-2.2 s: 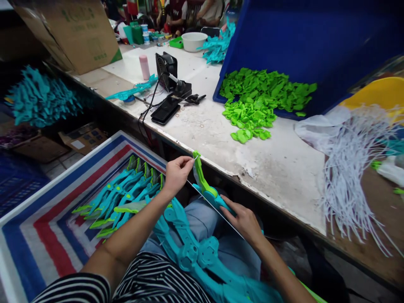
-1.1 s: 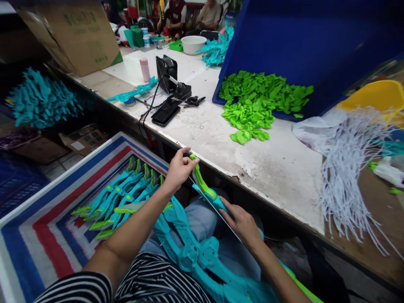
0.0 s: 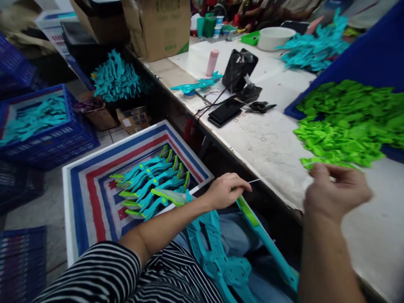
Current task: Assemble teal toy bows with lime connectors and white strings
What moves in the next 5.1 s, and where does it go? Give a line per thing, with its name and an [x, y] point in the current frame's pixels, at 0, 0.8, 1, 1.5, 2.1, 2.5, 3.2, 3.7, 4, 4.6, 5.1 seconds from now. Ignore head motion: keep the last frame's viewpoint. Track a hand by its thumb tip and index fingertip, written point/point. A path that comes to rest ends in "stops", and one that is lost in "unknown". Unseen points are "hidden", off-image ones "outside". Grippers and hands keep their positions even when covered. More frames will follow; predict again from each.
teal toy bow with lime tips: [271, 248] [299, 280] [300, 280] [314, 294] [307, 292] [295, 278] [303, 276] [158, 166] [138, 184] [154, 189] [166, 193]
teal toy bow with lime tips: [237, 271] [237, 271] [237, 271] [237, 271] [237, 271] [237, 271] [237, 271] [237, 271] [237, 271] [237, 266] [255, 255]
white string: [254, 181] [286, 258] [290, 261] outside outside [250, 213] [324, 265] [151, 131] [120, 172] hidden hidden
left hand: [243, 185]/[249, 188] [251, 178]/[249, 181] [254, 178]/[251, 180] [253, 181]/[261, 185] [257, 179]/[260, 182] [250, 184]/[253, 185] [290, 221]/[304, 212] [151, 167]/[155, 150] [139, 183]/[136, 180] unknown
right hand: [304, 161]/[303, 170] [253, 180]/[247, 178] [251, 180]/[247, 170] [261, 179]/[253, 175] [269, 182]/[261, 181] [262, 185]/[253, 184] [304, 290]/[303, 270] unknown

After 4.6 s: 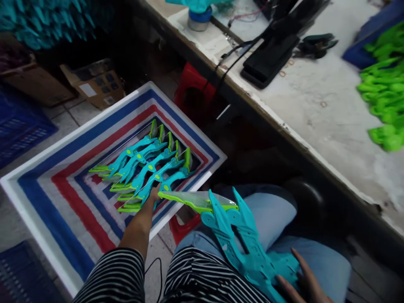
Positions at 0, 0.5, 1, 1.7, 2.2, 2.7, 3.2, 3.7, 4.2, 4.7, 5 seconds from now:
teal toy bow with lime tips: [160, 188] [175, 188] [175, 188] [175, 188] [175, 188] hidden hidden hidden hidden hidden hidden
teal toy bow with lime tips: [284, 266] [307, 255] [340, 269] [325, 256] [348, 268] [333, 262] [340, 267] [327, 259] [345, 269] [331, 264] [353, 273]
teal toy bow with lime tips: [259, 271] [259, 271] [257, 275] [284, 292] stops
lime plastic connector: hidden hidden hidden [393, 185] [381, 184] outside [333, 260] [311, 248] [329, 260] hidden hidden
lime plastic connector: hidden hidden hidden [403, 186] outside outside outside outside outside outside outside
right hand: [279, 273]/[287, 246] [313, 262]/[320, 239] [361, 265]/[344, 246] outside outside outside [353, 279]/[343, 262] [319, 256]/[334, 242] [403, 266]/[382, 249] outside outside

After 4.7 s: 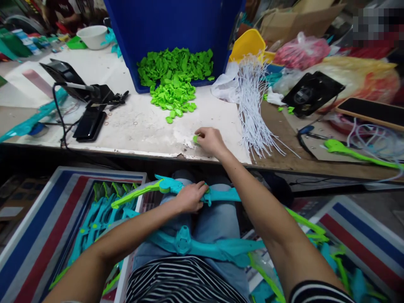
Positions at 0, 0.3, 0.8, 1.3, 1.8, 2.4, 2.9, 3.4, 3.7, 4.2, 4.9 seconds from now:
teal toy bow with lime tips: [183, 241] [183, 241] [183, 241] [183, 241] [183, 241] [183, 241] [186, 238] [199, 239] [203, 234] stops
lime plastic connector: [196, 139] [211, 140] [214, 144] [205, 193] [204, 197] hidden hidden hidden hidden hidden hidden
lime plastic connector: hidden hidden hidden hidden hidden hidden [186, 126] [214, 146] [214, 146] [201, 236] [201, 235]
left hand: [201, 202]/[209, 188] [206, 196]/[203, 194] [212, 189]/[205, 191] [211, 185]/[205, 191] [211, 195]/[201, 190] [204, 201]/[212, 191] [196, 240]/[196, 220] [207, 232]/[206, 221] [206, 216]/[205, 214] [207, 220]/[203, 223] [207, 233]/[199, 227]
right hand: [198, 138]/[193, 136] [212, 139]/[211, 137] [214, 147]/[209, 145] [206, 199]/[202, 194] [203, 197]/[206, 181] [190, 121]/[186, 120] [187, 126]/[181, 123] [218, 147]/[208, 143] [211, 151]/[210, 145] [202, 246]/[196, 232] [199, 237]/[201, 221]

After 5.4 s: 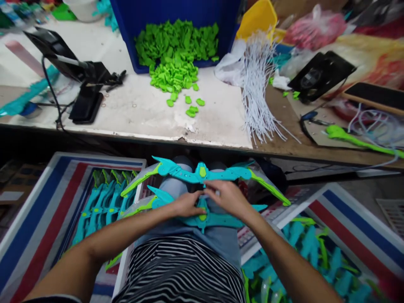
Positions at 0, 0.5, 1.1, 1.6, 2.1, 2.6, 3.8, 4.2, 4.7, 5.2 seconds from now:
teal toy bow with lime tips: [203, 215] [206, 213] [198, 219] [196, 218] [197, 220] [195, 217] [196, 222] [191, 219] [197, 213] [197, 213]
lime plastic connector: [203, 216] hidden hidden hidden hidden hidden [197, 220] [192, 218] [197, 212] [197, 212]
lime plastic connector: [194, 109] [197, 107] [217, 128] [204, 180] [198, 219] [195, 222] hidden hidden hidden hidden
left hand: [204, 212]/[204, 198] [200, 215]/[208, 203] [204, 218]/[196, 215] [204, 215]/[196, 214] [205, 213]/[196, 215] [200, 220]/[192, 213] [135, 219]/[130, 215] [134, 222]/[130, 221] [132, 199]/[128, 196] [198, 181]/[202, 165]
right hand: [205, 187]/[199, 178] [199, 108]/[196, 109] [217, 128]/[217, 122] [206, 183]/[203, 178] [198, 225]/[193, 219] [194, 222]/[199, 202] [146, 196]/[149, 197] [215, 157]/[211, 154] [254, 124]/[252, 124] [260, 121]/[258, 117]

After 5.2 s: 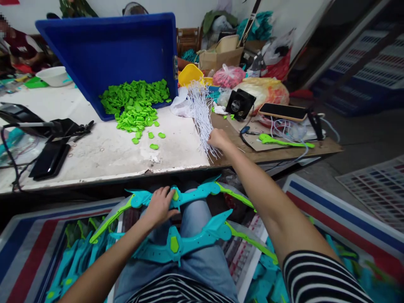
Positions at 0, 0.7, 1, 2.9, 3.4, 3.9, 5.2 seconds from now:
white string: [208, 135] [226, 165] [236, 184] [167, 278] [191, 276] stops
white string: [208, 135] [228, 163] [240, 181] [242, 196] [270, 181] [256, 200] [175, 223]
white string: hidden [219, 154] [222, 160] [219, 168] [219, 168] [219, 168] [223, 172]
left hand: [173, 208]/[173, 191] [168, 209]/[171, 191] [218, 243]/[221, 237] unknown
right hand: [209, 143]/[208, 140] [237, 185]/[242, 186] [271, 238]/[272, 240] [286, 274]/[287, 278] [274, 215]/[278, 217] [260, 210]/[258, 212] [223, 190]/[225, 190]

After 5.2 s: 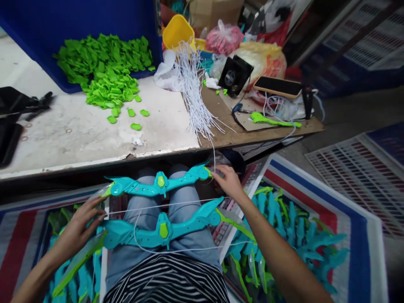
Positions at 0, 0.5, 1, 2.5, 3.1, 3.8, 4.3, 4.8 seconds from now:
teal toy bow with lime tips: [161, 183] [161, 181] [153, 178] [148, 183] [134, 192] [110, 204] [123, 202] [121, 202]
lime plastic connector: [161, 181] [161, 179] [152, 175] hidden hidden hidden hidden hidden
white string: [164, 205] [172, 201] [169, 196] [117, 211] [110, 214] [109, 218] [117, 206] [57, 205]
white string: [213, 153] [259, 37] hidden hidden hidden hidden hidden hidden
left hand: [104, 218]/[106, 217] [110, 216]/[112, 219] [108, 199]/[108, 211] [54, 202]/[65, 199] [48, 199]/[55, 194] [41, 209]/[58, 202] [65, 202]/[64, 199] [51, 189]/[56, 190]
right hand: [213, 171]/[215, 171] [256, 7]/[254, 16] unknown

